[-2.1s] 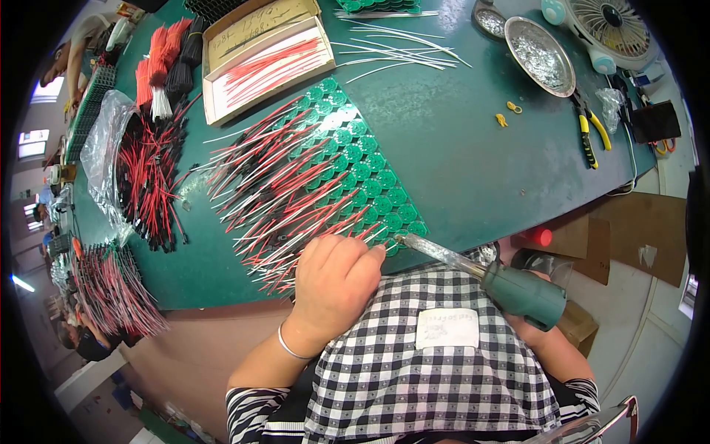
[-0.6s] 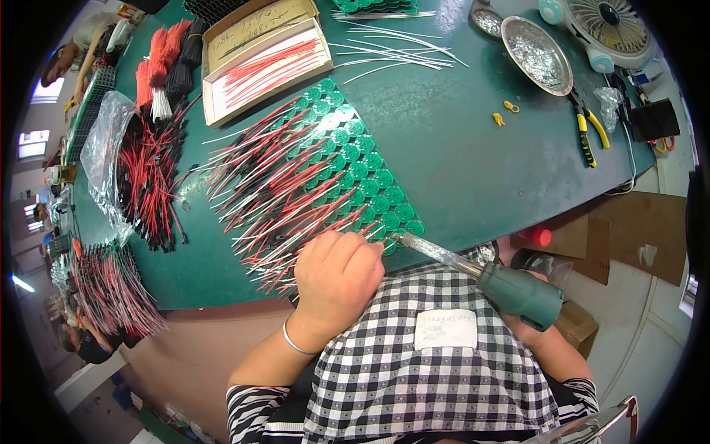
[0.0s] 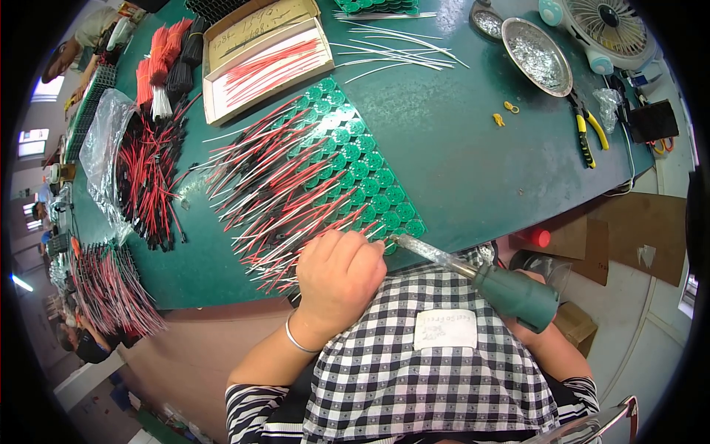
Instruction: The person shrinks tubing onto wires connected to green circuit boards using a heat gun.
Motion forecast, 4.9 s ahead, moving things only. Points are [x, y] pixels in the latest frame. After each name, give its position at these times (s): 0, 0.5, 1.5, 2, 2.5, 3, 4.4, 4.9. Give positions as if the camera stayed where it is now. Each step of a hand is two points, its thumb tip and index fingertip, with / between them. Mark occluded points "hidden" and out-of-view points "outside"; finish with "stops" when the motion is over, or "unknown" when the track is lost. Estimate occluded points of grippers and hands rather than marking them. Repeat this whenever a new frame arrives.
green soldering gun: [497, 285] [571, 227] [618, 111] [615, 113] [554, 39] outside [548, 5] [570, 52]
bunch of short red wires: [272, 62] [272, 62] [286, 72] [288, 73] [283, 73] [336, 127] [226, 40] [238, 111]
left hand: [375, 247]/[370, 256] [371, 249]/[372, 253] [295, 77]/[304, 56] [300, 73]/[305, 67] [285, 70]/[288, 65] [360, 147]/[371, 138] [215, 26]/[223, 13] [242, 111]/[254, 112]
right hand: [492, 309]/[486, 294] [550, 260]/[553, 220] [602, 145]/[609, 120] [602, 150]/[606, 119] [547, 86]/[540, 54] [325, 60]/[341, 2] [532, 51]/[527, 12] [549, 106]/[540, 50]

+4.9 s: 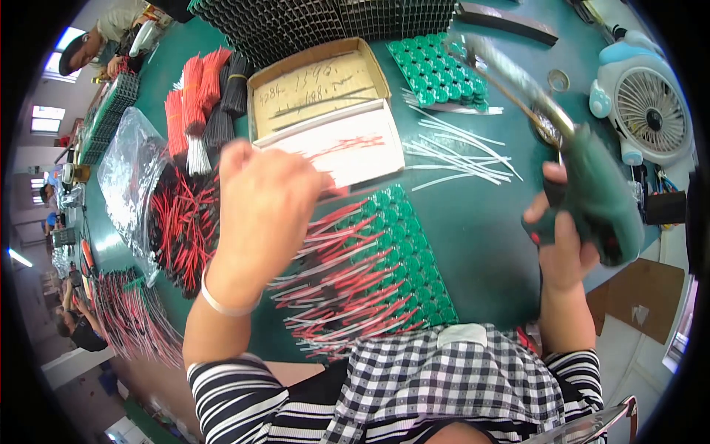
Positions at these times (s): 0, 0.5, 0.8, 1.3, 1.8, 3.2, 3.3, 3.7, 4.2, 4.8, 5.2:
green soldering gun: [586, 169] [544, 235] [520, 259] [502, 274] [494, 269] [490, 265] [491, 266] [510, 259] [506, 266] [525, 275] [506, 281]
bunch of short red wires: [305, 186] [331, 212] [340, 223] [344, 225] [346, 224] [343, 220] [343, 220] [344, 219] [343, 216] [337, 229] [348, 232]
left hand: [309, 186]/[319, 188] [354, 217]/[356, 212] [362, 228]/[364, 221] [371, 232]/[371, 225] [368, 228]/[372, 223] [365, 224]/[370, 219] [366, 223]/[370, 218] [366, 223]/[369, 218] [358, 219]/[366, 216] [355, 230]/[364, 228] [366, 235]/[375, 233]
right hand: [557, 217]/[562, 157] [531, 285]/[524, 232] [507, 299]/[499, 262] [487, 310]/[480, 289] [482, 309]/[480, 275] [478, 312]/[474, 286] [477, 311]/[475, 284] [494, 293]/[490, 276] [499, 301]/[490, 265] [503, 304]/[498, 286] [489, 312]/[482, 292]

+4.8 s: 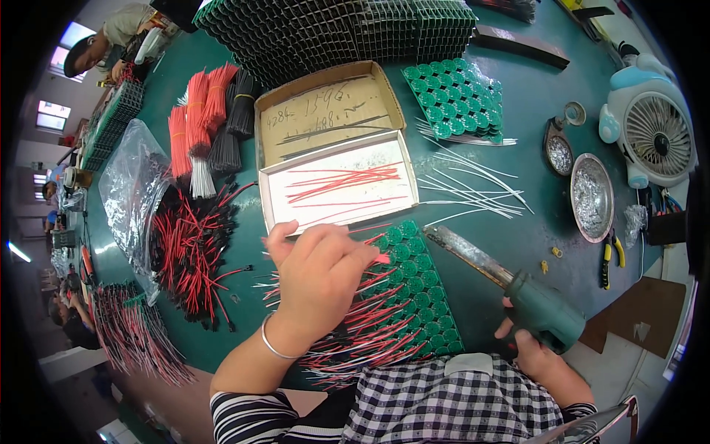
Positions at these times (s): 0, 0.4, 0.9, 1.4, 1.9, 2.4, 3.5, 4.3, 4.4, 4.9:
green soldering gun: [530, 299] [512, 305] [504, 301] [500, 302] [513, 302] [511, 314] [520, 311] [507, 320] [507, 320] [520, 316]
bunch of short red wires: [344, 255] [355, 258] [357, 258] [357, 258] [356, 257] [364, 267] [365, 264] [371, 278] stops
left hand: [363, 257]/[372, 255] [373, 262]/[382, 259] [375, 262]/[382, 260] [372, 262]/[383, 257] [373, 262]/[383, 258] [382, 275]/[392, 272] [383, 270]/[391, 268] [389, 286]/[399, 282] stops
right hand: [508, 328]/[504, 310] [495, 335]/[488, 316] [488, 342]/[485, 322] [486, 340]/[483, 320] [495, 332]/[489, 314] [502, 341]/[492, 318] [502, 339]/[497, 329] [496, 351]/[489, 335] [495, 351]/[489, 335] [501, 348]/[495, 336]

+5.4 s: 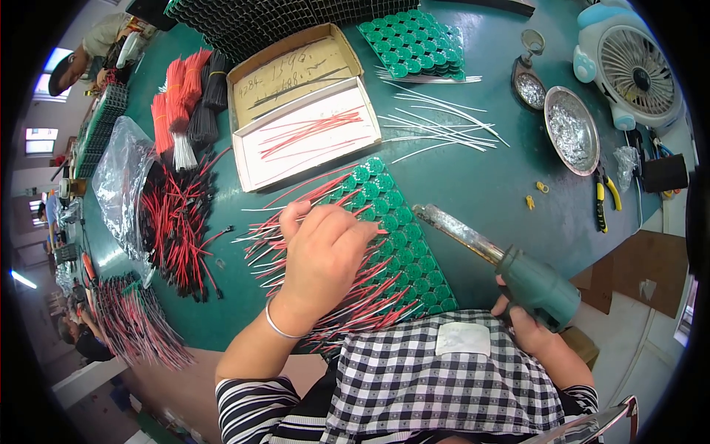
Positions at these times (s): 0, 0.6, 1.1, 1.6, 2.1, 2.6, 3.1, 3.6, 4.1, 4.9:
green soldering gun: [524, 275] [498, 283] [515, 278] [515, 290] [498, 291] [522, 286] [515, 292] [499, 293] [499, 290] [507, 301]
bunch of short red wires: [346, 231] [354, 242] [354, 239] [358, 251] [358, 253] [358, 249] [365, 259] [365, 260] [365, 256] [371, 269]
left hand: [367, 236]/[373, 233] [374, 249]/[380, 243] [375, 246]/[380, 242] [380, 258]/[383, 255] [376, 262]/[386, 255] [379, 256]/[384, 252] [379, 266]/[391, 260] [382, 266]/[391, 261] [381, 264]/[391, 259] [386, 276]/[398, 272]
right hand: [503, 306]/[498, 294] [491, 312]/[487, 296] [497, 309]/[491, 302] [499, 319]/[494, 309] [490, 324]/[484, 303] [502, 314]/[497, 294] [500, 319]/[496, 295] [493, 325]/[489, 296] [492, 321]/[489, 293] [499, 327]/[496, 310]

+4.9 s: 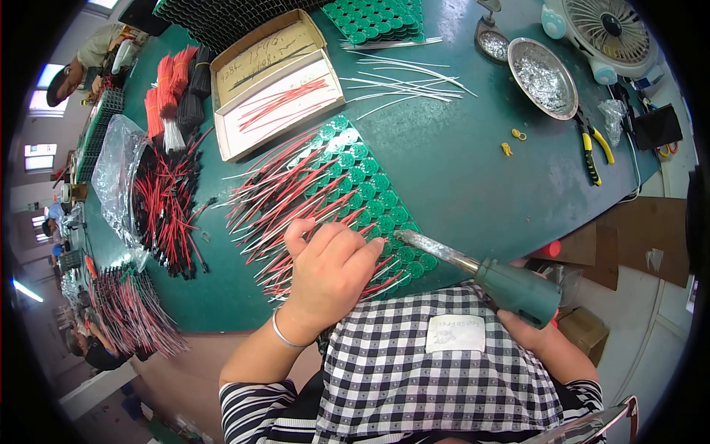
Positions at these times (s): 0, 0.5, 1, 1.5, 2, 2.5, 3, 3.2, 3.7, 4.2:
green soldering gun: [503, 282] [494, 281] [522, 276] [509, 289] [499, 285] [524, 269] [512, 280] [508, 280] [511, 270] [606, 136]
bunch of short red wires: [349, 244] [349, 242] [349, 239] [355, 254] [355, 250] [360, 250] [364, 248] [366, 245] hidden hidden
left hand: [366, 252]/[378, 247] [366, 249]/[376, 246] [367, 248]/[373, 244] [373, 260]/[381, 256] [375, 255]/[383, 254] [378, 257]/[386, 255] [377, 253]/[380, 252] [379, 251]/[381, 250] [379, 246]/[379, 247] [380, 244]/[381, 243]
right hand: [494, 312]/[489, 292] [488, 310]/[486, 287] [502, 311]/[502, 276] [500, 318]/[497, 299] [493, 316]/[490, 293] [504, 308]/[500, 273] [498, 309]/[493, 292] [497, 308]/[490, 291] [499, 306]/[495, 282] [601, 172]/[605, 150]

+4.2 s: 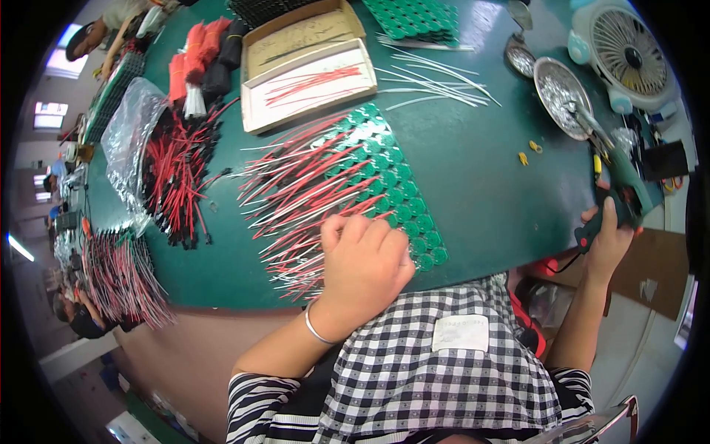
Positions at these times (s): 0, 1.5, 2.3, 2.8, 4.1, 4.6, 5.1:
green soldering gun: [621, 172] [599, 170] [591, 221] [566, 265] [509, 295] [505, 294] [504, 292]
single red wire: [301, 129] [309, 132] [348, 227] [395, 240] stops
left hand: [394, 249]/[396, 248] [321, 130]/[322, 126] [348, 225]/[359, 216] [392, 251]/[400, 240] [391, 256]/[397, 254] stops
right hand: [614, 205]/[619, 185] [585, 200]/[591, 174] [570, 256]/[580, 217] [548, 300]/[544, 263] [496, 319]/[494, 302] [495, 316]/[492, 300] [488, 322]/[489, 293]

